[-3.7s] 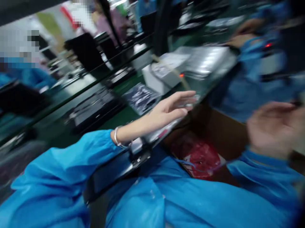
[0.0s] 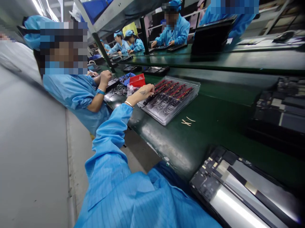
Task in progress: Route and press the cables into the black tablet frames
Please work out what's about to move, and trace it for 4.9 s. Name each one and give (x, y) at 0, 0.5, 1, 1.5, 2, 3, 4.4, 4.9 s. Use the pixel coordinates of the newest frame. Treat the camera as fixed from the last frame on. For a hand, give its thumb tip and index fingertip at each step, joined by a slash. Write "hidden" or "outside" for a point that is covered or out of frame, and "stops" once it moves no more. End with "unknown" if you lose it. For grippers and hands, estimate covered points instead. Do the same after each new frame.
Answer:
black flex cable: hidden (159, 96) (189, 105) (298, 135) outside (287, 160) hidden hidden
left hand: (152, 94)/(153, 94) (159, 89)/(160, 90) (252, 87)/(246, 92) (302, 206)/(299, 196) (292, 155)/(272, 154) outside/(302, 158) (290, 148)/(279, 150) (167, 164)/(170, 164)

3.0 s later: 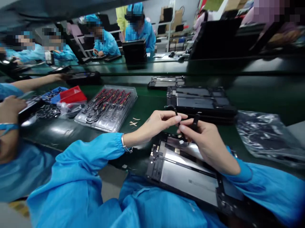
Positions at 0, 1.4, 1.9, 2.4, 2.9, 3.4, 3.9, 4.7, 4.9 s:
black tweezers: (195, 121) hidden hidden (201, 131) (221, 118) (224, 119) (209, 123) (236, 154) (233, 154)
black flex cable: (180, 127) hidden hidden (185, 137) (187, 125) (194, 122) (185, 118) (199, 148) (199, 148)
left hand: (183, 119)/(184, 122) (167, 123)/(169, 124) (126, 174)/(128, 171) (156, 153)/(155, 145) (180, 119)/(177, 122) (191, 119)/(178, 124) (191, 115)/(176, 122) (179, 144)/(174, 146) (181, 147)/(182, 146)

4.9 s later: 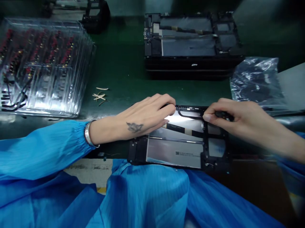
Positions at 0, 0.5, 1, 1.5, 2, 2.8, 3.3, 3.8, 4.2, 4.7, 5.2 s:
black tweezers: (223, 115) (221, 114) (224, 115) (220, 114) (221, 114) (216, 116) (212, 115) hidden (202, 209) (208, 181) outside
black tablet frame: (179, 138) (179, 138) (179, 138) (179, 138) (179, 138) (179, 138) (179, 138) (179, 138) (174, 134) (183, 143) hidden
black flex cable: (188, 115) (190, 115) (190, 115) (188, 115) (189, 114) (190, 114) (188, 113) (200, 113) (187, 109) (198, 106) hidden
left hand: (168, 120)/(168, 117) (169, 118)/(172, 118) (168, 117)/(172, 116) (167, 118)/(170, 115) (176, 120)/(174, 116) (169, 119)/(180, 113) (171, 119)/(183, 113) (187, 115)/(194, 113) (188, 105)/(179, 108) (195, 104)/(191, 104) (219, 52)/(203, 66)

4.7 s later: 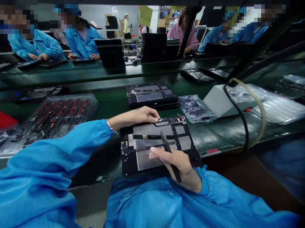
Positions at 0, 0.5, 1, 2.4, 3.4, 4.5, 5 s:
black tweezers: (171, 157) (214, 132) (207, 123) (189, 136) (173, 117) (170, 120) (169, 120)
black tablet frame: (159, 146) (196, 102) (170, 112) (155, 132) (157, 149) (156, 149) (152, 148)
black flex cable: (163, 124) hidden hidden (167, 115) (158, 130) stops
left hand: (159, 122)/(159, 123) (152, 101)/(152, 105) (152, 103)/(143, 116) (153, 115)/(152, 109) (147, 129)/(148, 130) (147, 129)/(149, 130) (148, 133)/(153, 134)
right hand: (162, 161)/(151, 152) (188, 121)/(189, 117) (187, 116)/(189, 110) (172, 148)/(170, 138) (161, 119)/(160, 120) (162, 125)/(160, 123) (166, 122)/(162, 121)

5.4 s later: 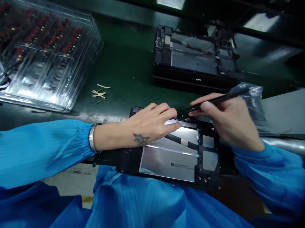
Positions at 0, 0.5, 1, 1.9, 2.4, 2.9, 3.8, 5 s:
black tweezers: (214, 101) (210, 103) (211, 105) (213, 106) (237, 103) (217, 117) outside hidden
black tablet frame: (171, 149) (170, 149) (171, 150) (172, 150) (174, 151) (173, 150) (177, 142) (298, 124)
black flex cable: (188, 125) (188, 126) (189, 126) (189, 126) (188, 125) (189, 125) (187, 115) hidden
left hand: (168, 126)/(176, 125) (169, 125)/(175, 123) (168, 125)/(176, 124) (167, 125)/(175, 123) (169, 120)/(174, 120) (173, 114)/(181, 115) (177, 113)/(172, 113) (236, 83)/(188, 100)
right hand: (200, 104)/(196, 103) (194, 108)/(189, 108) (193, 109)/(188, 110) (194, 108)/(190, 109) (212, 103)/(205, 103) (193, 118)/(189, 117) (231, 175)/(226, 177) unknown

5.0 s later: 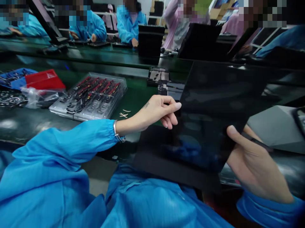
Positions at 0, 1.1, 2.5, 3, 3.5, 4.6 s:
black tweezers: hidden hidden (227, 157) (186, 165) (214, 143) (209, 126)
black tablet frame: (214, 117) (198, 128) (179, 134) (175, 152) (176, 153) (180, 153)
black tablet frame: (158, 76) (158, 76) (158, 76) (141, 69) (134, 67) (189, 89)
left hand: (189, 104)/(175, 113) (173, 110)/(168, 117) (178, 118)/(182, 109) unknown

